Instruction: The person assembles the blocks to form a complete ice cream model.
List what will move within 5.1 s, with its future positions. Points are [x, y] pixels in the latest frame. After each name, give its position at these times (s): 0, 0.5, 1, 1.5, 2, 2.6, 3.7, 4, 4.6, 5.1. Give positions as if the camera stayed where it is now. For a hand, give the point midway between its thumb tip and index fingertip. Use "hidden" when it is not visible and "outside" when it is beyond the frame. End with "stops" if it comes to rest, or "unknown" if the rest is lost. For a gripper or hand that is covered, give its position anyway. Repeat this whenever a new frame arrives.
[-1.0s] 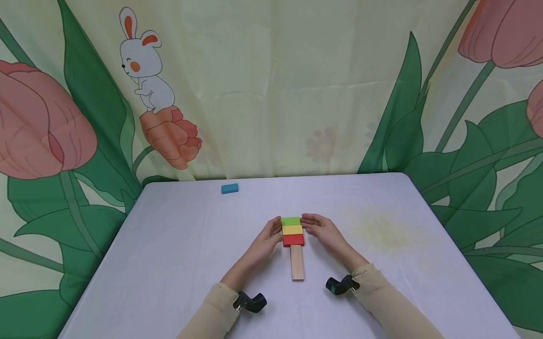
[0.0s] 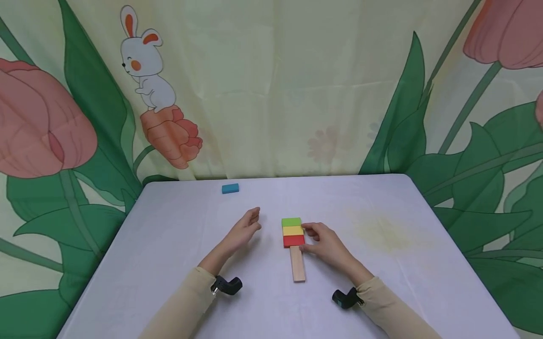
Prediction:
blue rectangular block: [231, 188] [231, 188] [230, 188] [230, 188] [232, 189] [238, 191] [259, 197] [265, 199] [275, 203] [283, 206]
left hand: [263, 215] [244, 197] [232, 196] [231, 196] [232, 198] [237, 200] [258, 206] [263, 208] [273, 212] [281, 215]
right hand: [304, 238] [300, 243] [298, 250] stops

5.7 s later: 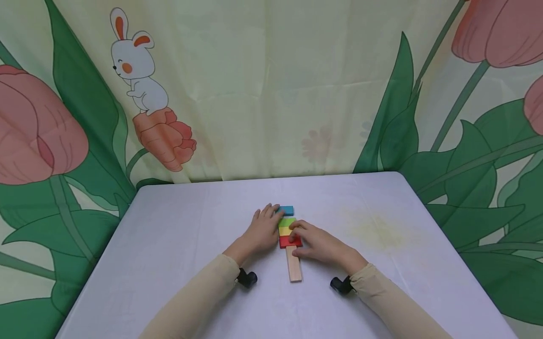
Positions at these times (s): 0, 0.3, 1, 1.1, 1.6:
right hand: [293, 250] [296, 225] [301, 210] stops

